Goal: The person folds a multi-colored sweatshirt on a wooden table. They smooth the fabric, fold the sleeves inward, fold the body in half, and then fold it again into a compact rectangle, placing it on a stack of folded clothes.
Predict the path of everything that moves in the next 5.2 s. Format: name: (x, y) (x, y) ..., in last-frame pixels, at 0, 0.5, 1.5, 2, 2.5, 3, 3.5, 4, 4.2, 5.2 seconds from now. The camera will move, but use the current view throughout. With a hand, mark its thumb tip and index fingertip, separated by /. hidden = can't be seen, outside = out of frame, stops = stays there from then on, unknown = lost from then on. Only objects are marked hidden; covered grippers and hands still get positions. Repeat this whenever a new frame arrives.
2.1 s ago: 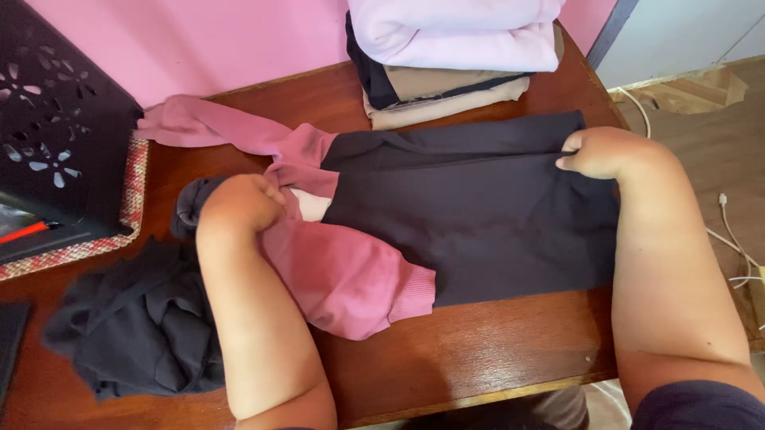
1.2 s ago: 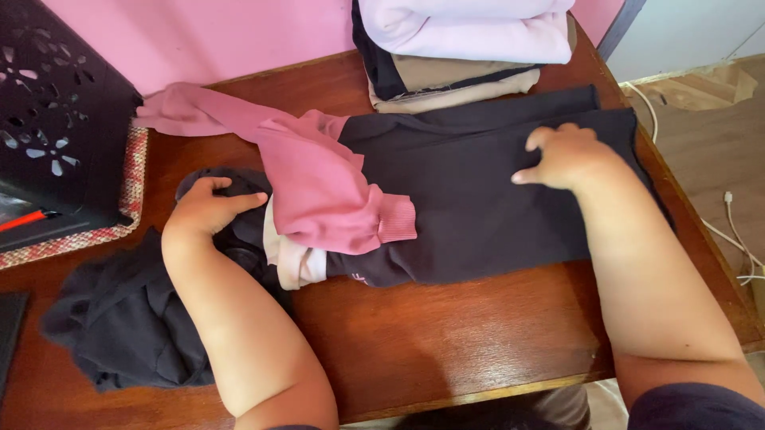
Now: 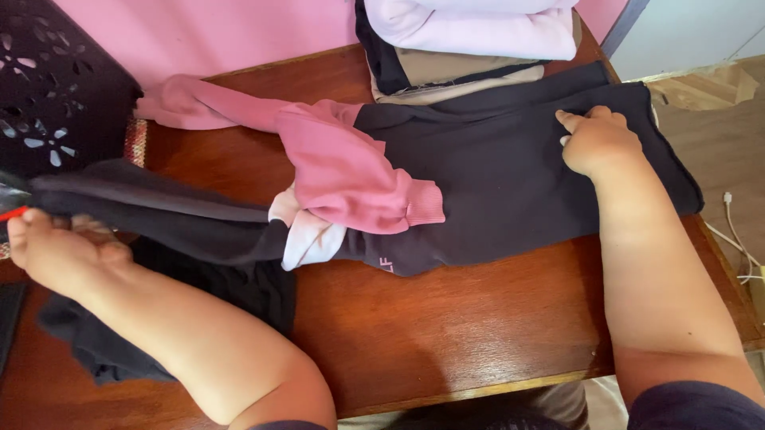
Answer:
black, pink and white hooded sweatshirt: (418, 179) (418, 181) (424, 181) (419, 165) (419, 163) (420, 168) (421, 191) (419, 203) (414, 219) (416, 220)
left hand: (33, 215)/(13, 218) (294, 187)/(262, 216) (332, 217)/(310, 190) (299, 115)/(260, 77) (331, 197)/(297, 172) (208, 174)/(215, 165) (303, 161)/(283, 144) (400, 191)/(362, 183) (373, 205)/(327, 187) (381, 148)/(376, 131)
right hand: (567, 137)/(559, 111) (550, 135)/(556, 114) (527, 154)/(545, 121) (520, 137)/(532, 115) (480, 220)/(478, 211) (540, 169)/(556, 171) (536, 149)/(528, 130) (524, 176)/(530, 143) (518, 191)/(516, 166) (563, 183)/(539, 188)

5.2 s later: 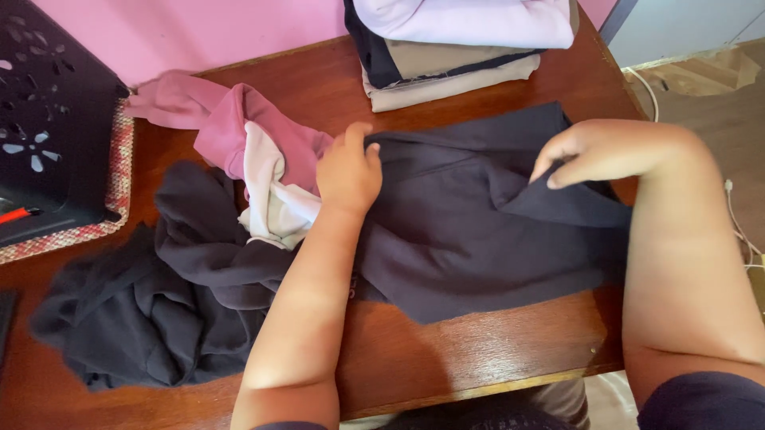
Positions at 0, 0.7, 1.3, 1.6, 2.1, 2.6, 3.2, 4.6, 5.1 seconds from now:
black, pink and white hooded sweatshirt: (409, 221) (408, 225) (418, 211) (414, 200) (376, 228) (396, 218) (412, 227) (407, 230) (430, 239)
left hand: (372, 148)/(367, 131) (404, 182)/(399, 184) (389, 187)/(368, 179) (345, 150)/(316, 160) (258, 232)/(215, 228) (346, 158)/(346, 140) (368, 343)/(402, 288) (362, 171)/(362, 156) (467, 110)/(473, 90)
right hand: (555, 181)/(532, 187) (562, 128)/(543, 119) (666, 57)/(653, 43) (650, 84)/(623, 70) (731, 150)/(711, 160) (573, 130)/(587, 110) (630, 237)/(639, 232) (551, 94)/(559, 82) (533, 196)/(529, 100)

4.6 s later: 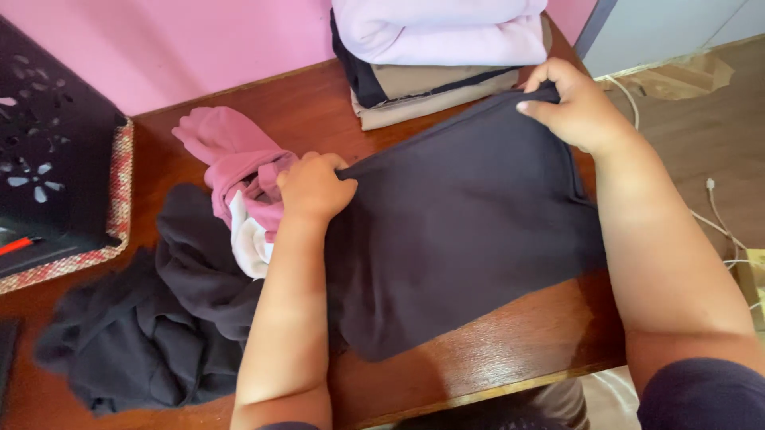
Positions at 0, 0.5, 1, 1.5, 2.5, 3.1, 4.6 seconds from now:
black, pink and white hooded sweatshirt: (394, 239) (412, 247) (410, 207) (404, 234) (402, 228) (403, 229) (395, 228)
left hand: (349, 184)/(348, 170) (439, 123)/(445, 104) (334, 82)/(331, 64) (317, 101)/(303, 88) (307, 106)/(293, 94) (307, 99)/(299, 89) (308, 91)/(301, 77)
right hand: (523, 103)/(530, 92) (508, 201)/(499, 111) (605, 195)/(573, 139) (516, 242)/(488, 237) (525, 178)/(504, 192) (549, 199)/(538, 224) (570, 213)/(583, 197)

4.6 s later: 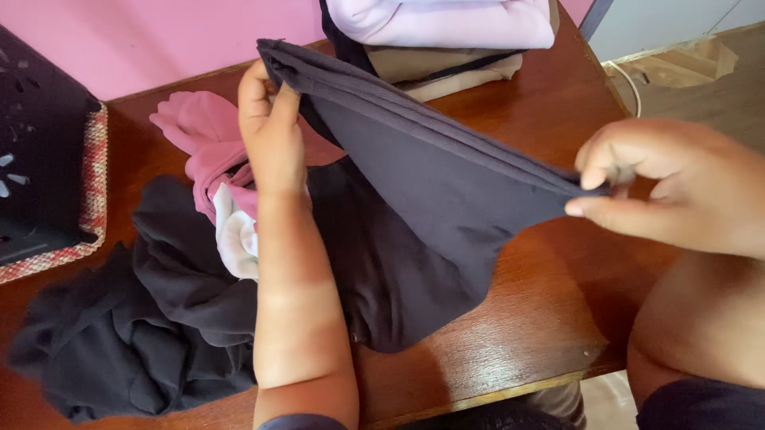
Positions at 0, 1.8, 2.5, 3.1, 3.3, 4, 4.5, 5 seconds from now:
black, pink and white hooded sweatshirt: (388, 227) (421, 244) (424, 204) (415, 211) (400, 213) (394, 212) (403, 210) (403, 222)
left hand: (295, 77)/(287, 62) (304, 183)/(305, 175) (424, 258)/(419, 204) (255, 194)/(229, 201) (243, 165)/(226, 161) (251, 243)/(213, 201) (199, 235)/(178, 212) (67, 262)/(49, 267)

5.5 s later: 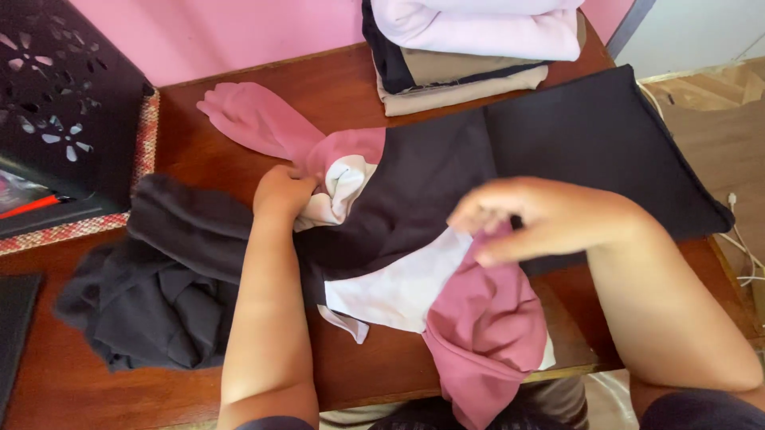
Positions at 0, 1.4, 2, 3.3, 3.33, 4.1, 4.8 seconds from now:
black, pink and white hooded sweatshirt: (424, 209) (427, 205) (422, 207) (434, 197) stops
left hand: (321, 173)/(300, 178) (308, 64)/(297, 62) (347, 191)/(337, 190) (188, 259)/(176, 259) (182, 261)/(171, 263) (367, 289)/(367, 279) (356, 282)/(363, 242)
right hand: (480, 261)/(454, 233) (468, 229)/(447, 203) (439, 222)/(431, 191) (467, 206)/(461, 176) (468, 206)/(461, 180) (462, 319)/(468, 323) (514, 312)/(511, 324)

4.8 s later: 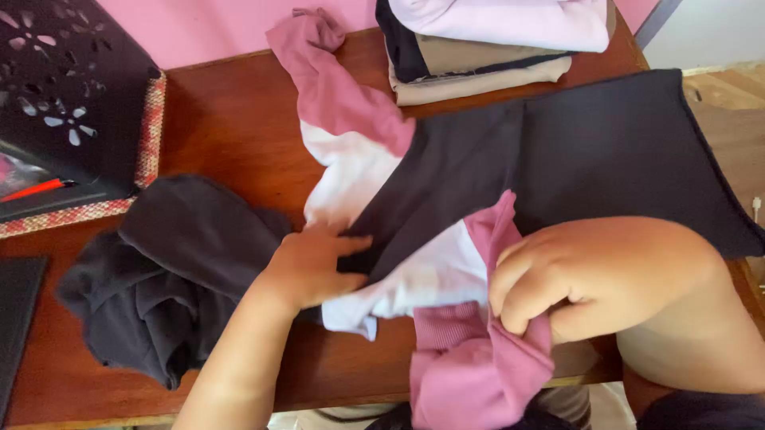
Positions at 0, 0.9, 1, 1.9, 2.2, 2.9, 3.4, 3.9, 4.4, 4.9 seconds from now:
black, pink and white hooded sweatshirt: (448, 193) (440, 209) (450, 215) (454, 213) (459, 215) (455, 221) (457, 263) (446, 272) (451, 263) (450, 262)
left hand: (362, 277)/(372, 237) (442, 316)/(467, 300) (396, 267)/(393, 251) (300, 92)/(284, 74) (250, 25)/(248, 33) (336, 241)/(312, 233) (302, 254)/(306, 259) (291, 118)/(261, 111) (189, 105)/(193, 72) (347, 104)/(345, 113)
right hand: (527, 324)/(522, 336) (473, 233)/(448, 217) (477, 204)/(462, 173) (469, 174)/(471, 149) (476, 191)/(473, 157) (472, 251)/(477, 194) (501, 309)/(490, 244) (365, 136)/(371, 120) (385, 121)/(386, 120) (370, 125)/(372, 63)

